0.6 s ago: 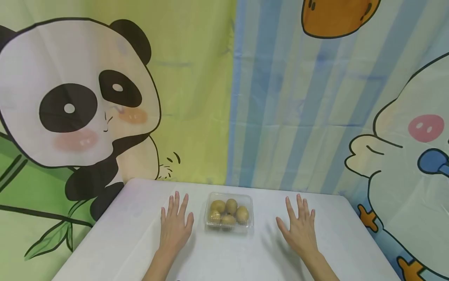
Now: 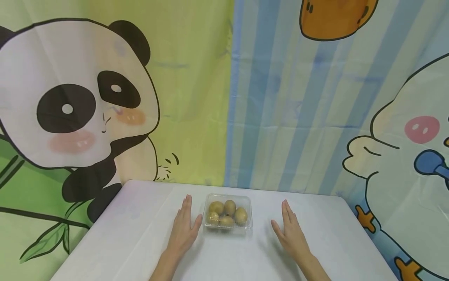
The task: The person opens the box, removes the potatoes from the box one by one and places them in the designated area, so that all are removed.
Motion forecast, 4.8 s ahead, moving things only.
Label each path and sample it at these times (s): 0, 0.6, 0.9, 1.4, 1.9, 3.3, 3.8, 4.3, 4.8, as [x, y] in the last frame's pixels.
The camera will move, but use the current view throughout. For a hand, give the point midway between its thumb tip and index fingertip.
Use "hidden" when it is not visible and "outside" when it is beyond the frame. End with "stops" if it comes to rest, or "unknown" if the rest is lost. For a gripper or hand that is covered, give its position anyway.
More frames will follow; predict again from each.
left hand: [193, 207] [203, 212] [206, 213] [209, 216] stops
right hand: [276, 213] [265, 217] [260, 218] [254, 218] [246, 221] stops

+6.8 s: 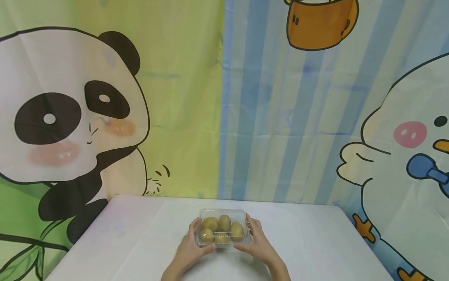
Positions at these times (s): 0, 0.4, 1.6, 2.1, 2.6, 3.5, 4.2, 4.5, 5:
right hand: [238, 230] [237, 230] [236, 224] [236, 217] [241, 211] [230, 226] [226, 232] [223, 231] [218, 232]

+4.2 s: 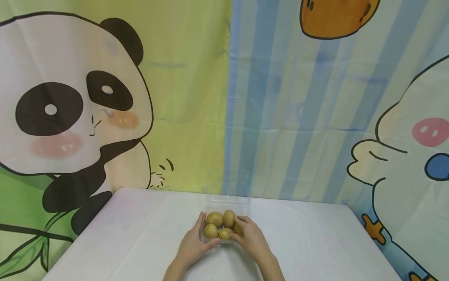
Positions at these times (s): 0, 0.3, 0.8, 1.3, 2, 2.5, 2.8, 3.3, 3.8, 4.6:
oblong yellow potato: [225, 233] [225, 233] [225, 233] [225, 233] [226, 234] [225, 233] [226, 232] [229, 229] [232, 230] [243, 227]
right hand: [230, 230] [227, 229] [222, 230] [221, 234] [225, 237] [223, 237] [222, 236] [225, 232] [226, 230] [238, 227]

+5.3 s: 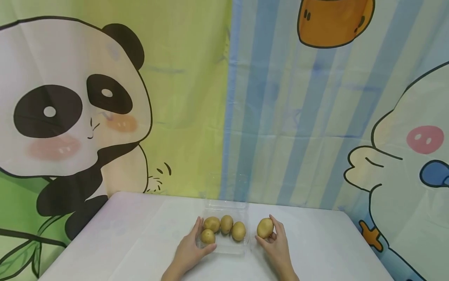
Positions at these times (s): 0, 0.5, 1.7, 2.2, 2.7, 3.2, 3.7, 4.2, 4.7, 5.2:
oblong yellow potato: [265, 228] [271, 231] [273, 232] stops
right hand: [262, 228] [268, 231] [271, 233] [273, 233] [275, 235] [278, 225] [258, 220] [240, 227] [238, 231] [232, 235]

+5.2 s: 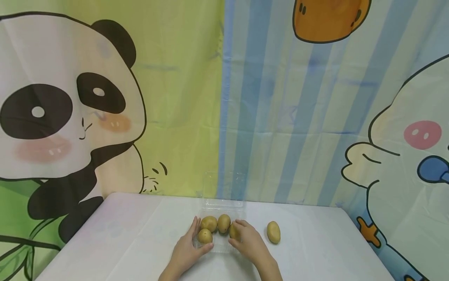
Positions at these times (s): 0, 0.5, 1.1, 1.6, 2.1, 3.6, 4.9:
right hand: [229, 234] [226, 233] [224, 233] [222, 230] [223, 231] [218, 232] [217, 230]

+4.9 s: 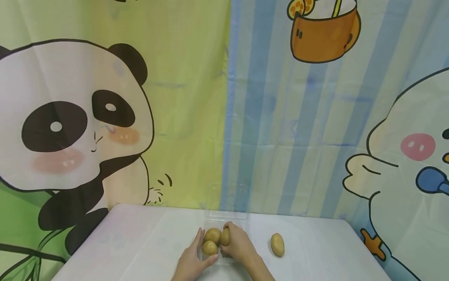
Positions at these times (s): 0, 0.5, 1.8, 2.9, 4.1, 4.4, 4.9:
round brownish potato: [226, 237] [229, 233] [251, 233] [291, 231] [294, 243] [295, 245] [297, 248]
right hand: [220, 240] [222, 233] [247, 232] [287, 231] [294, 241] [293, 243] [296, 247]

